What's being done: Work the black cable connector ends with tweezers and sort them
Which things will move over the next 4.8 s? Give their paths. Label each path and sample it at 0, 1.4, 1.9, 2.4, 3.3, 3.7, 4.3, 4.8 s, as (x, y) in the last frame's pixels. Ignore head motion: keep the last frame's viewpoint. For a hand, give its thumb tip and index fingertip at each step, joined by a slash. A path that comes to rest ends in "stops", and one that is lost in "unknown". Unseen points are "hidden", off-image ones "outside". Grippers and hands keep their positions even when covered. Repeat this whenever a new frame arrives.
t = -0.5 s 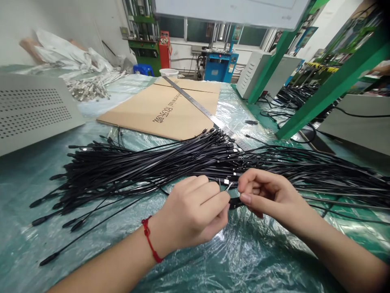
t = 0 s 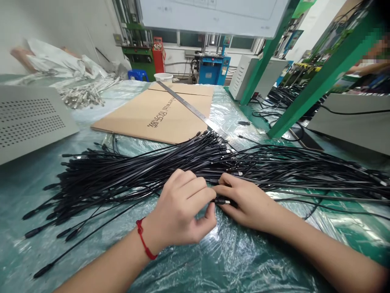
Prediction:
small metal clipper-style tweezers: hidden (239, 186) (235, 215) (236, 214) (243, 202) (243, 197) (229, 183) (240, 213)
left hand: (210, 201)/(213, 200) (211, 202)/(218, 205) (212, 204)/(215, 206) (213, 206)/(210, 214) (214, 199)/(222, 196) (211, 197)/(223, 196) (213, 195)/(224, 193) (214, 198)/(218, 197)
right hand: (223, 201)/(212, 197) (233, 202)/(234, 187) (228, 211)/(227, 202) (229, 214)/(226, 205) (232, 202)/(234, 192) (232, 198)/(237, 186) (229, 191)/(222, 186) (230, 209)/(231, 198)

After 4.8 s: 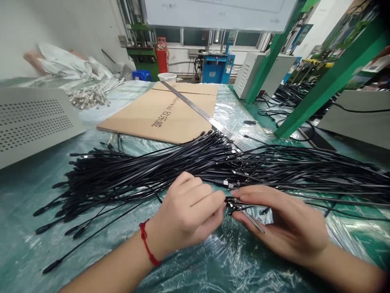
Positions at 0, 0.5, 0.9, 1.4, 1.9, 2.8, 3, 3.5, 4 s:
small metal clipper-style tweezers: (248, 216) (245, 215) (246, 211) (246, 183) (250, 187) (271, 151) (342, 119) hidden hidden
black USB cable: (229, 201) (228, 202) (228, 201) (231, 198) (233, 198) (267, 159) (312, 135) outside hidden
left hand: (220, 200)/(224, 199) (220, 200)/(225, 201) (221, 202)/(224, 203) (224, 201)/(228, 196) (223, 200)/(229, 196) (208, 184)/(216, 179) (199, 178)/(205, 174) (205, 182)/(211, 178) (209, 180)/(214, 179)
right hand: (237, 212)/(239, 201) (235, 211)/(236, 202) (235, 211)/(235, 204) (236, 189)/(240, 181) (239, 192)/(243, 184) (263, 158)/(264, 153) (323, 119)/(334, 123) outside unknown

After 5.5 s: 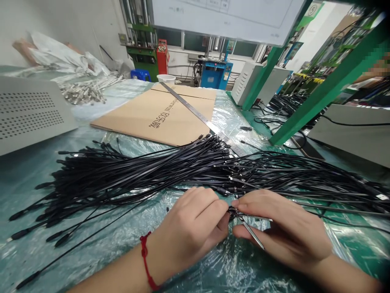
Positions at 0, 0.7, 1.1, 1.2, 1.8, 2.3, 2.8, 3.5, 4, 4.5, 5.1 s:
small metal clipper-style tweezers: (250, 229) (253, 224) (237, 185) (244, 188) (246, 223) (244, 223) (242, 185) (272, 170) (334, 151) (387, 134) (250, 204)
black USB cable: (232, 212) (232, 213) (234, 203) (233, 205) (230, 205) (228, 206) (231, 202) (273, 181) hidden hidden hidden
left hand: (224, 213)/(228, 215) (223, 212)/(227, 214) (220, 209)/(231, 202) (220, 209)/(229, 202) (222, 208)/(226, 208) (220, 208)/(225, 209) (220, 208)/(229, 201) (207, 188)/(213, 184) (203, 185)/(209, 180) (203, 193)/(208, 196) (223, 205)/(217, 207)
right hand: (238, 225)/(238, 212) (237, 223)/(238, 212) (233, 191)/(231, 188) (236, 197)/(237, 188) (236, 219)/(236, 206) (235, 220)/(232, 211) (234, 195)/(234, 187) (261, 176)/(264, 167) unknown

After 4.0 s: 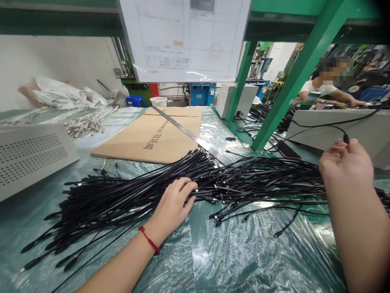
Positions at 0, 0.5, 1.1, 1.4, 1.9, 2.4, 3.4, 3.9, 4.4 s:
small metal clipper-style tweezers: (284, 154) (323, 136) (226, 207) (228, 207) (219, 209) (217, 211) (217, 211) (219, 198) (216, 190)
left hand: (192, 196)/(197, 191) (193, 203)/(197, 206) (206, 211)/(203, 214) (207, 212)/(205, 210) (202, 211)/(205, 211) (202, 211)/(205, 213) (199, 213)/(200, 223) (205, 216)/(205, 214) (202, 212)/(207, 205)

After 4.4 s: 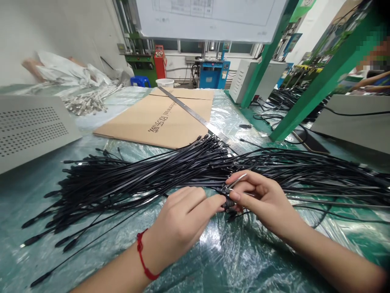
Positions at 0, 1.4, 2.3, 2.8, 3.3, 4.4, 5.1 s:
small metal clipper-style tweezers: (235, 182) (240, 216) (246, 186) outside hidden (245, 182) (250, 212)
black USB cable: (229, 203) (222, 206) (226, 198) (373, 119) hidden hidden hidden
black USB cable: hidden hidden hidden hidden hidden (245, 217) (230, 209)
left hand: (216, 207)/(223, 200) (217, 207)/(219, 208) (215, 203)/(220, 199) (200, 183)/(209, 173) (202, 185)/(207, 187) (229, 215)/(231, 209) (218, 208)/(223, 208)
right hand: (229, 192)/(227, 184) (229, 217)/(225, 211) (235, 194)/(235, 186) outside/(385, 126) unknown

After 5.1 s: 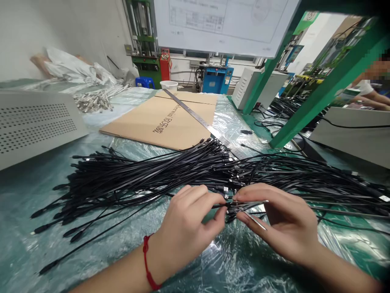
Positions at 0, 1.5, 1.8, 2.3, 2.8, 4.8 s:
small metal clipper-style tweezers: (250, 211) (243, 197) (243, 187) (245, 219) (242, 217) outside
left hand: (221, 207)/(225, 207) (221, 206)/(225, 204) (221, 209)/(227, 205) (218, 207)/(222, 210) (215, 207)/(226, 208) (210, 191)/(214, 195)
right hand: (241, 214)/(239, 203) (237, 200)/(236, 190) (235, 195)/(235, 187) (236, 216)/(232, 206) (237, 216)/(232, 211) (366, 128)/(380, 130)

